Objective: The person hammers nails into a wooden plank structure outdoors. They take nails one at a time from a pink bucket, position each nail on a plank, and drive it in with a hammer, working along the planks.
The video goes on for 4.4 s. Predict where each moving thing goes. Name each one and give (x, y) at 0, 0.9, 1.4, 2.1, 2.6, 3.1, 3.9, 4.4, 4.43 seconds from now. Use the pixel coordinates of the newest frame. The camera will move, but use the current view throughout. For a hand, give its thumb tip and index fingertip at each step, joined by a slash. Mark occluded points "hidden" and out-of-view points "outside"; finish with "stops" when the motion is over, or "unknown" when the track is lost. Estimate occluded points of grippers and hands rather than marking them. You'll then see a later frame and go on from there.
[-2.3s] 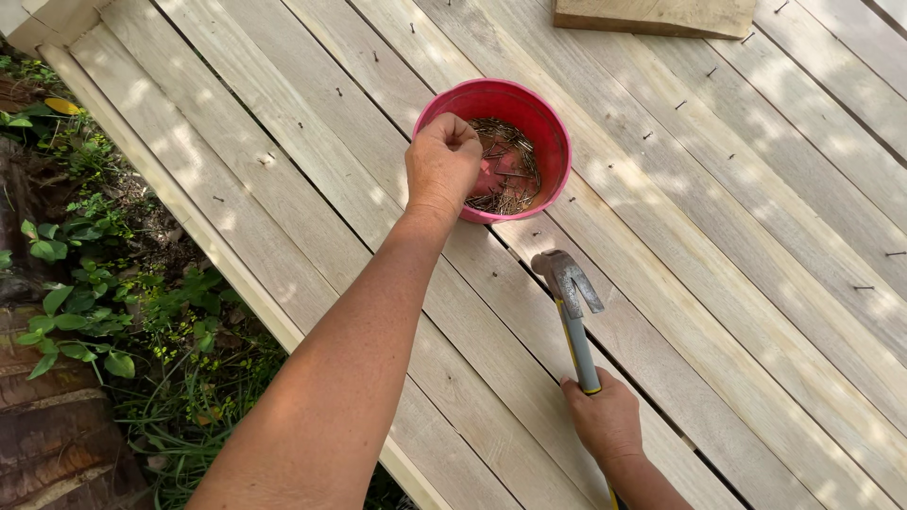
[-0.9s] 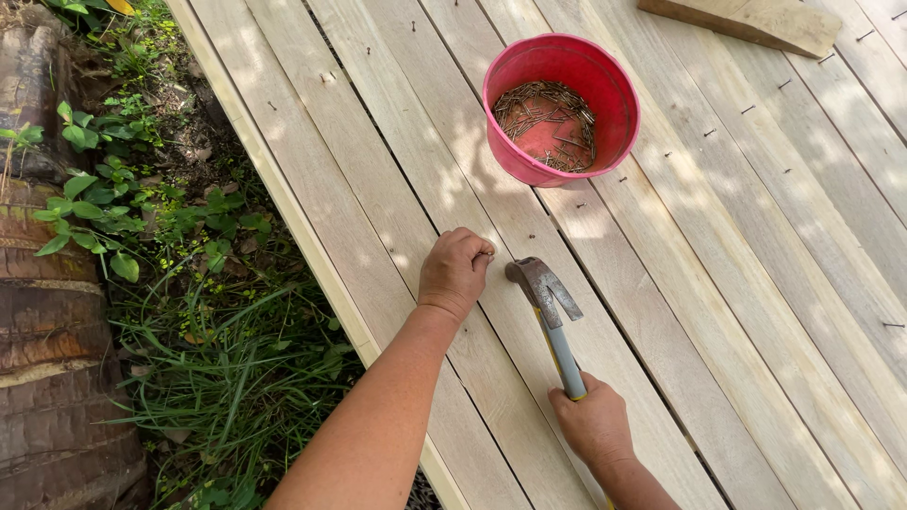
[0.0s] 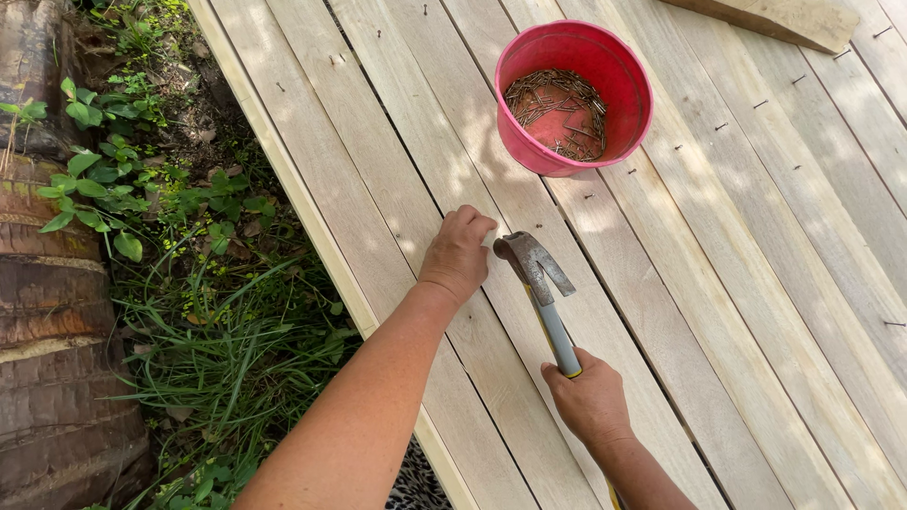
claw hammer with grey and yellow handle: (554, 326) (561, 322) (573, 327) (552, 330) (557, 328) (571, 357) (557, 324) (582, 295) (582, 292)
left hand: (480, 245)/(489, 232) (453, 248)/(461, 205) (436, 246)/(460, 204) (443, 247)/(462, 208) (449, 252)/(463, 209) (450, 246)/(463, 207) (453, 249)/(464, 209) (531, 127)/(533, 99) (536, 133)/(531, 112)
right hand: (545, 369)/(557, 375) (548, 356)/(561, 364) (547, 362)/(560, 378) (546, 379)/(555, 385) (554, 376)/(563, 375) (565, 403)/(575, 409) (538, 370)/(549, 379) (556, 325)/(565, 340) (556, 325)/(565, 339)

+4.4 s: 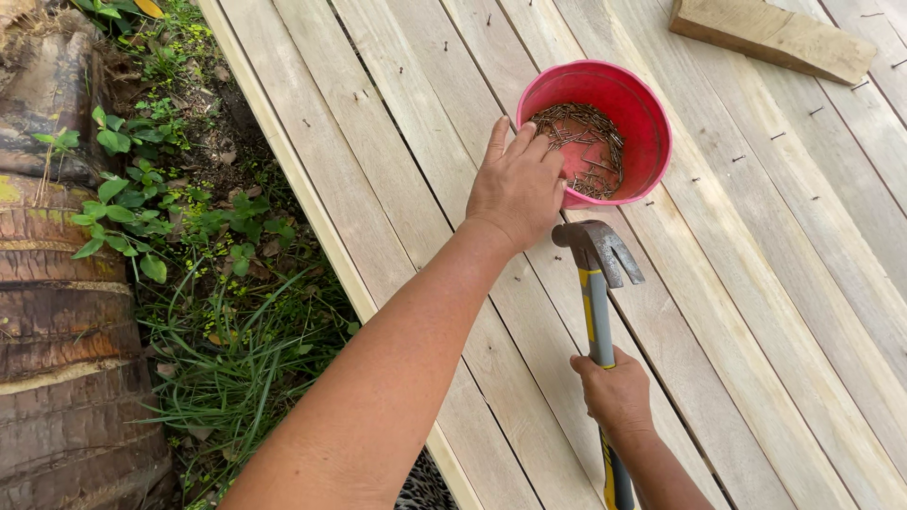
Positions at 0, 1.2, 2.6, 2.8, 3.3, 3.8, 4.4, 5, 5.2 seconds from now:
claw hammer with grey and yellow handle: (599, 326) (585, 328) (588, 327) (587, 326) (589, 326) (588, 325) (579, 320) (545, 360) (547, 359)
pink bucket of nails: (592, 133) (477, 167) (474, 186) (474, 186) (474, 186) (473, 186) (478, 116) stops
small metal nail: hidden hidden hidden hidden hidden hidden hidden (476, 152) (452, 172)
left hand: (555, 178)/(550, 156) (506, 189)/(530, 169) (468, 218)/(470, 215) (471, 224)/(475, 216) (507, 203)/(515, 200) (487, 219)/(489, 213) (492, 148)/(508, 137) (464, 151)/(465, 143) (450, 176)/(449, 168)
right hand: (574, 358)/(583, 372) (570, 363)/(578, 375) (568, 362)/(577, 373) (568, 362)/(576, 375) (571, 362)/(579, 377) (570, 363)/(578, 377) (550, 357)/(563, 375) (539, 407)/(551, 411) (544, 404)/(556, 406)

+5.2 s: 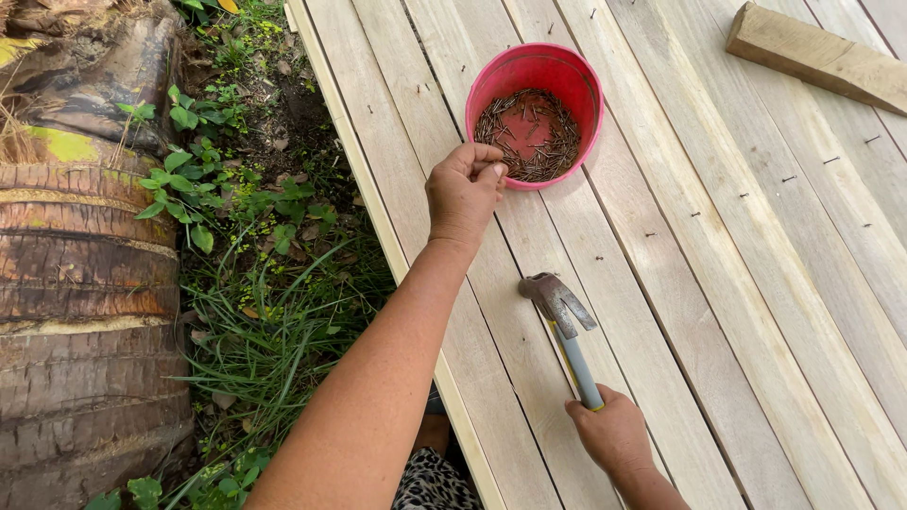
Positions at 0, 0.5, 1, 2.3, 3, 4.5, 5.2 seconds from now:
claw hammer with grey and yellow handle: (575, 360) (573, 361) (570, 374) (596, 390) (589, 393) (594, 372) (575, 364)
pink bucket of nails: (534, 116) (534, 116) (538, 121) (641, 173) stops
small metal nail: (503, 163) (485, 208) hidden (504, 292) (512, 297) stops
left hand: (500, 166)/(501, 158) (486, 210)/(486, 208) (546, 208)/(551, 214) (503, 295)/(502, 292) (512, 295)/(508, 295) (471, 306)/(488, 273) (475, 301)/(489, 271)
right hand: (570, 404)/(580, 408) (572, 406)/(576, 411) (575, 412)/(578, 418) (593, 438)/(604, 451) (590, 433)/(598, 440) (570, 408)/(582, 427) (564, 411)/(576, 425)

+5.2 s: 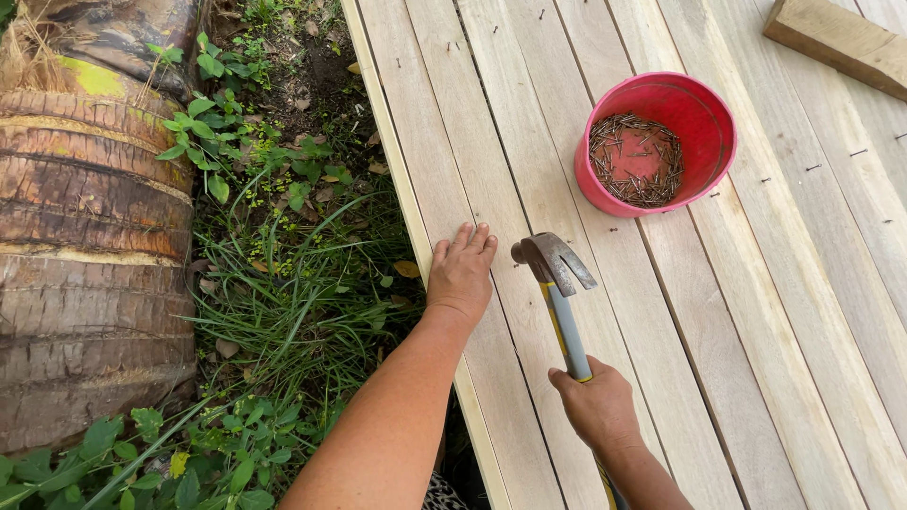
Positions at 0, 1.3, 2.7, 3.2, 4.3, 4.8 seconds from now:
claw hammer with grey and yellow handle: (568, 333) (648, 330) (644, 326) (644, 323) (635, 342) (637, 339)
pink bucket of nails: (655, 144) (658, 145) (578, 172) stops
left hand: (475, 264)/(492, 237) (619, 206)/(600, 207) (576, 168)/(577, 171) (571, 201)/(575, 195) (562, 223)/(569, 220) (564, 194)/(574, 189)
right hand: (553, 376)/(563, 392) (618, 362)/(626, 382) (620, 358)/(625, 380) (619, 358)/(622, 377) stops

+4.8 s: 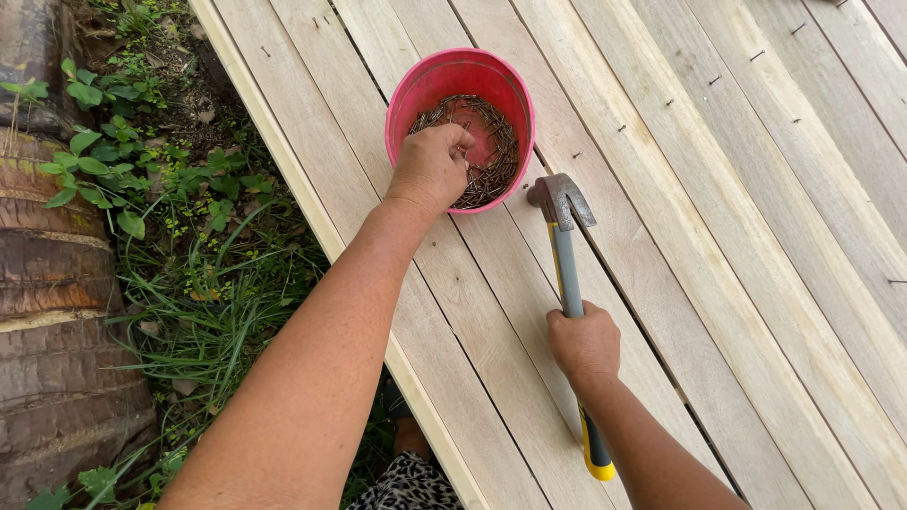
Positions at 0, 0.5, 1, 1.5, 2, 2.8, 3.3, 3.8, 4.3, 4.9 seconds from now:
claw hammer with grey and yellow handle: (570, 286) (569, 303) (499, 340) (485, 332) (486, 333) (470, 329) (471, 309) (466, 316) (467, 328) (454, 318)
small metal nail: (465, 153) (427, 148) (376, 200) (380, 258) (386, 261) (384, 259) (381, 268) stops
left hand: (463, 153)/(472, 146) (430, 147)/(431, 128) (385, 206)/(385, 203) (384, 256)/(386, 256) (390, 262)/(392, 260) (392, 261)/(390, 262) (359, 254)/(377, 248) stops
right hand: (555, 317)/(559, 326) (547, 332)/(558, 347) (494, 383)/(510, 387) (481, 376)/(494, 378) (482, 378)/(500, 377) (459, 368)/(476, 371) (458, 354)/(473, 364) (460, 362)/(475, 369) (460, 361)/(470, 366) (458, 368)/(469, 372)

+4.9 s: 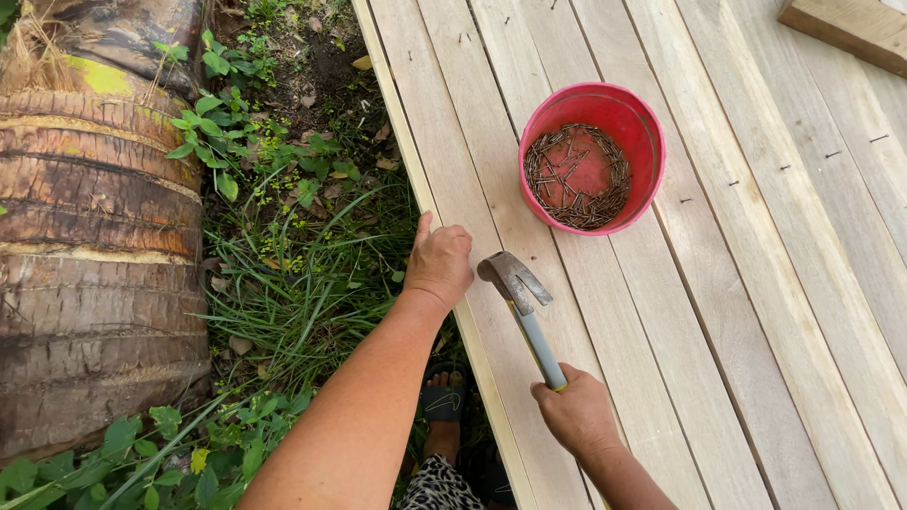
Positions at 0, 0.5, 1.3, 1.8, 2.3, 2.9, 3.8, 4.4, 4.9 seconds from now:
claw hammer with grey and yellow handle: (536, 340) (542, 341) (533, 354) (668, 406) (862, 507) (848, 506) outside stops
pink bucket of nails: (591, 159) (591, 159) (585, 166) (765, 180) (893, 294) (899, 306) stops
left hand: (458, 259)/(468, 255) (452, 255)/(467, 257) (523, 217)/(533, 192) (680, 252)/(670, 233) (776, 323)/(816, 271) (798, 306)/(822, 287) (826, 318)/(830, 316) (815, 338)/(830, 325) (826, 308)/(836, 307)
right hand: (534, 389)/(542, 396) (531, 386)/(542, 393) (534, 400)/(538, 401) (634, 434)/(634, 456) outside outside outside stops

